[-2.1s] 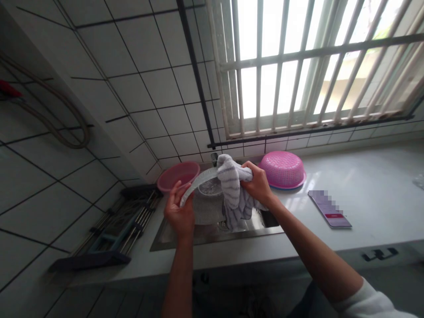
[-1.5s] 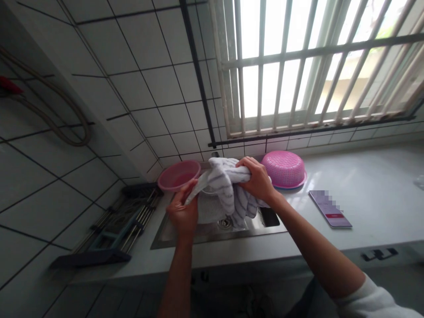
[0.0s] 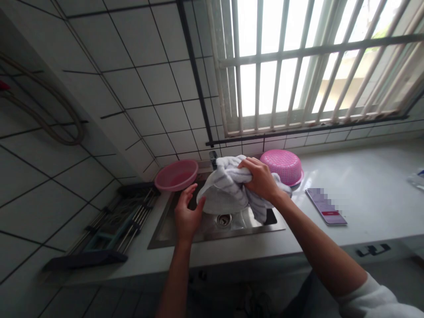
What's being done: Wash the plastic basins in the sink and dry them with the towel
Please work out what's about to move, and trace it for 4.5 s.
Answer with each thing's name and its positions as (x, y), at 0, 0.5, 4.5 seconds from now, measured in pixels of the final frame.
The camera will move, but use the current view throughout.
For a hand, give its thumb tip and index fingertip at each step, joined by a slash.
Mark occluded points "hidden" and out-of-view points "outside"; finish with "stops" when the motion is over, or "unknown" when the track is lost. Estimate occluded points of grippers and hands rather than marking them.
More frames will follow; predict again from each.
clear plastic colander basin: (217, 196) (201, 179) (205, 187)
white and gray striped towel: (238, 183) (239, 194) hidden
left hand: (207, 196)/(198, 187) (178, 193)/(171, 190) (176, 202)/(177, 188)

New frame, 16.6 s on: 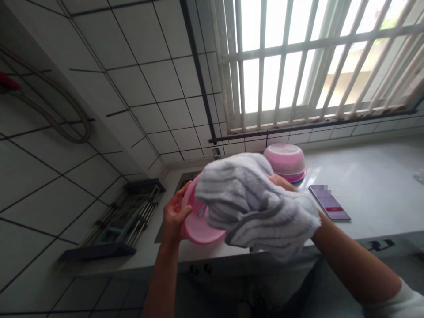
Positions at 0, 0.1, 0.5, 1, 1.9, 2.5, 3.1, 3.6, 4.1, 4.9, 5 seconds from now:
light pink plastic basin: (199, 216) (207, 210) (222, 233) (212, 201) (216, 193) (209, 187) (214, 191) (226, 195) (214, 183) (213, 166) (214, 171)
white and gray striped towel: hidden (262, 195) (246, 201) (240, 194) (245, 186) (238, 194) (239, 180) (253, 178) (248, 184) (250, 182) (243, 188)
left hand: (195, 205)/(191, 186) (197, 207)/(195, 187) (212, 203)/(217, 189) (191, 190)/(191, 184) (201, 189)/(195, 178) (186, 186)/(183, 184) (204, 186)/(201, 178) (213, 188)/(205, 174) (195, 183)/(191, 181) (188, 178)/(184, 175) (189, 180)/(185, 180)

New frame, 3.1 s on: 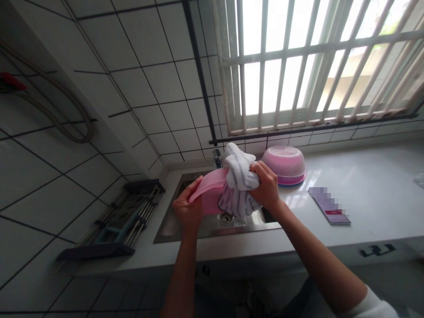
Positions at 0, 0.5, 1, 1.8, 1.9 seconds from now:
light pink plastic basin: (213, 192) (226, 195) (214, 184) (213, 167) (214, 172)
white and gray striped towel: (239, 181) (253, 179) (248, 185) (249, 183) (243, 189)
left hand: (204, 187)/(201, 179) (213, 189)/(205, 175) (195, 184)/(191, 182) (188, 178)/(184, 175) (189, 181)/(185, 180)
right hand: (247, 179)/(247, 175) (247, 184)/(244, 180) (247, 178)/(254, 172) (257, 169)/(263, 162) (253, 176)/(259, 168)

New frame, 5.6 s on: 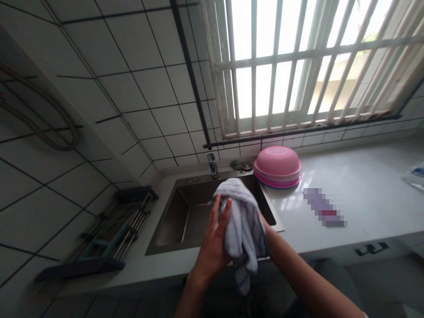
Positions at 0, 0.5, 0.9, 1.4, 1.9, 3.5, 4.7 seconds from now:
white and gray striped towel: (242, 225) (115, 206) (84, 240) stops
green scouring cloth: (236, 165) (236, 165) (236, 165) (234, 165) (218, 203) hidden (216, 210)
left hand: (239, 239)/(229, 203) (125, 208)/(112, 194) (172, 224)/(167, 210) (187, 237)/(187, 229) (201, 192)/(201, 184) (210, 196)/(213, 194) (216, 203)/(217, 205)

